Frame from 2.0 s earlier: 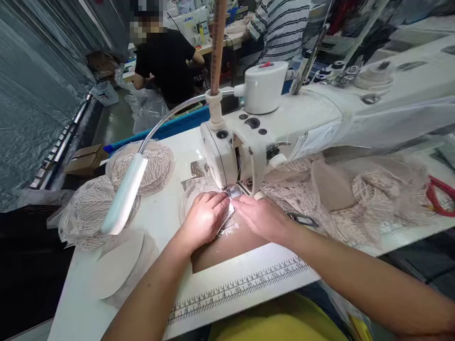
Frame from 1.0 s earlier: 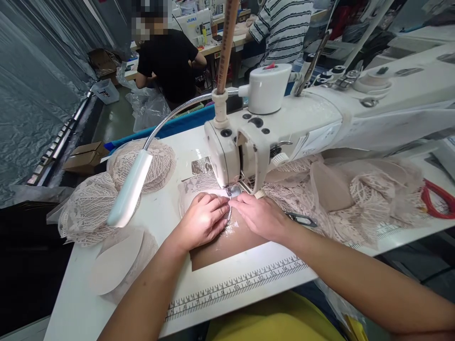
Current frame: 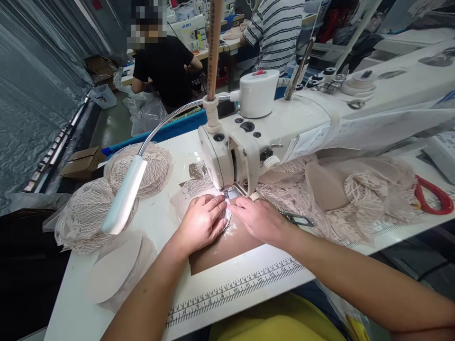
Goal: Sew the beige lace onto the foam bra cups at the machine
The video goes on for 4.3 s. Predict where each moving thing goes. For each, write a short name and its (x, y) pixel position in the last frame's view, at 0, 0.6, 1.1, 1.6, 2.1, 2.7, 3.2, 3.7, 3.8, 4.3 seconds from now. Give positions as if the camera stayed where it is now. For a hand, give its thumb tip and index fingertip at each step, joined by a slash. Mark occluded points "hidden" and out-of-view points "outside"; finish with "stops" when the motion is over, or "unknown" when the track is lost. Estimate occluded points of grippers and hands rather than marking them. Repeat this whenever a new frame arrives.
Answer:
foam bra cup with beige lace: (196, 196) (194, 200) (193, 199) (192, 198) (191, 199) (187, 198) (176, 199) stops
foam bra cup with beige lace: (119, 268) (119, 268) (119, 268) (119, 268) (119, 268) (119, 268) (119, 268) (119, 268) (137, 269) (215, 306)
left hand: (225, 219)/(228, 204) (223, 219)/(223, 215) (226, 217)/(230, 208) (222, 216)/(226, 206) (226, 217)/(230, 213) (222, 209)/(226, 201) (207, 199)/(210, 189) (169, 218)/(160, 216) (130, 238)/(120, 245) (193, 280)/(194, 245)
right hand: (241, 212)/(230, 209) (241, 209)/(230, 206) (242, 213)/(233, 214) (242, 205)/(233, 200) (242, 212)/(233, 212) (240, 209)/(230, 205) (238, 209)/(228, 205) (238, 211)/(229, 206) (238, 212)/(230, 206) (238, 211)/(230, 210)

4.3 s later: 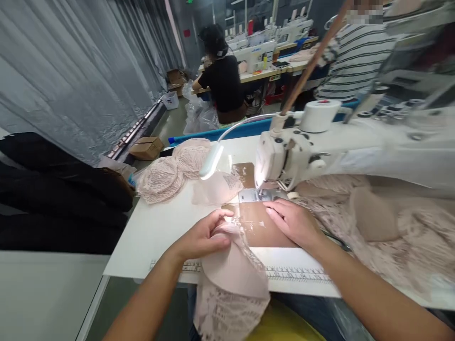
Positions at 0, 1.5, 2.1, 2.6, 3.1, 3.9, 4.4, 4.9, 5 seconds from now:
foam bra cup with beige lace: (231, 277) (249, 234) (246, 230) (245, 230) (243, 227) (239, 225) (240, 223) stops
left hand: (227, 239)/(231, 218) (260, 215)/(261, 199) (255, 214)/(261, 198) (260, 218)/(261, 210) (252, 210)/(257, 206) (252, 212)/(266, 209) (252, 210)/(265, 205) stops

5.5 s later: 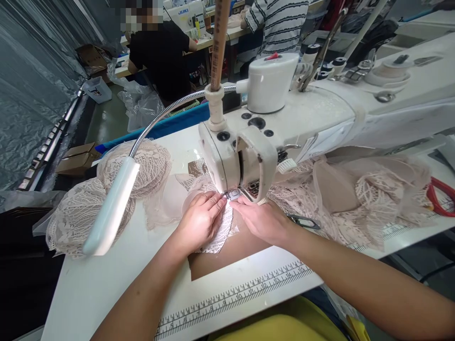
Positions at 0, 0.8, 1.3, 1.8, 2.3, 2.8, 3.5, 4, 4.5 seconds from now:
foam bra cup with beige lace: (211, 218) (206, 206) (205, 204) (204, 202) stops
left hand: (222, 213)/(228, 204) (221, 220)/(224, 219) (223, 229)/(221, 222) (222, 234)/(231, 212) (218, 229)/(227, 214) (220, 225)/(216, 232) (222, 236)/(231, 228) (224, 237)/(232, 229) (223, 220)/(229, 208)
right hand: (243, 209)/(231, 207) (246, 213)/(234, 212) (245, 214)/(231, 213) (247, 214)/(233, 213) (246, 213)/(231, 210) (244, 222)/(228, 225) (244, 225)/(232, 227) (242, 227)/(236, 229) (243, 227)/(241, 230)

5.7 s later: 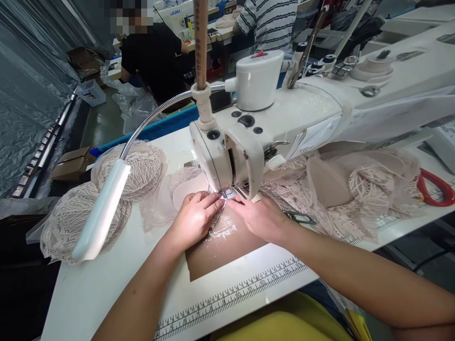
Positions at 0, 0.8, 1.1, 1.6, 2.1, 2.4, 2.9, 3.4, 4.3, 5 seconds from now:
foam bra cup with beige lace: (193, 193) (203, 210) (205, 213) (202, 212) (198, 224) (204, 226) (208, 221) (208, 214) (197, 198) (190, 199)
left hand: (214, 211)/(224, 202) (222, 227)/(215, 209) (220, 261)/(225, 236) (217, 224)/(213, 235) (210, 215)/(206, 223) (218, 233)/(217, 235) (228, 234)/(229, 220) (227, 228)/(228, 208) (210, 210)/(219, 198) (209, 210)/(208, 194)
right hand: (243, 206)/(228, 202) (242, 205)/(233, 205) (241, 208)/(231, 206) (238, 217)/(224, 208) (214, 221)/(218, 214) (240, 239)/(234, 238) (251, 239)/(241, 230) (247, 235)/(240, 229) (233, 215)/(227, 212) (269, 220)/(257, 211)

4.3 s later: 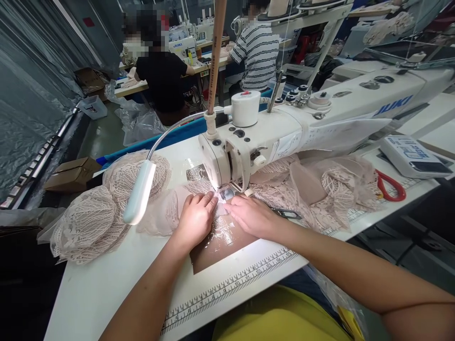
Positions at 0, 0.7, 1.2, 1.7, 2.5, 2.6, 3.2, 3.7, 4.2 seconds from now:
foam bra cup with beige lace: (199, 199) (193, 200) (224, 261) (221, 257) (222, 275) (222, 274) (226, 274) (232, 271) (234, 271)
small dark thread snips: (285, 214) hidden hidden hidden (228, 231) (228, 231) (233, 226) stops
left hand: (211, 209)/(218, 199) (210, 208)/(209, 195) (233, 286)/(247, 269) (216, 229)/(212, 219) (221, 240)/(222, 246) (220, 240)/(219, 248) (206, 250)/(212, 230) (207, 246)/(205, 238) (220, 237)/(220, 236)
right hand: (232, 212)/(226, 211) (262, 215)/(252, 209) (282, 213)/(262, 209) (291, 218)/(270, 209) (224, 237)/(218, 233) (222, 236)/(218, 235) (226, 235)/(229, 235) (221, 234)/(225, 236) (225, 231)/(218, 224)

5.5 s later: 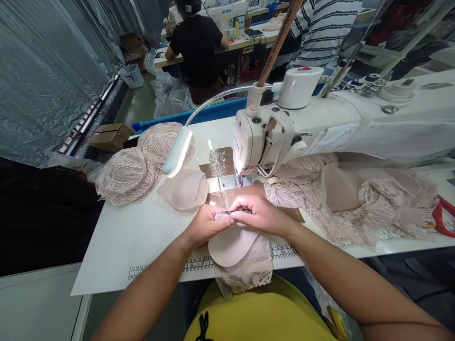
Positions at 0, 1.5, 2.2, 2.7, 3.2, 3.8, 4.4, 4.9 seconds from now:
foam bra cup with beige lace: (184, 189) (210, 240) (206, 237) (205, 235) (206, 234) (208, 238) (229, 223) (237, 211)
foam bra cup with beige lace: (237, 246) (273, 248) stops
small dark thread snips: (237, 211) (236, 200) (232, 203) (233, 194) (234, 205) (230, 206) (248, 197) (250, 195)
left hand: (238, 218)/(230, 229) (208, 219)/(208, 213) (221, 211)/(213, 211) (221, 207)/(219, 210) (222, 207)/(221, 209) (227, 212)/(221, 217) (218, 197)/(210, 203) (237, 200)/(238, 192)
right hand: (232, 215)/(231, 216) (227, 206)/(235, 212) (223, 206)/(227, 212) (232, 198)/(225, 194) (227, 209)/(224, 204) (224, 208)/(223, 207) (249, 201)/(248, 203) (255, 199)/(246, 196)

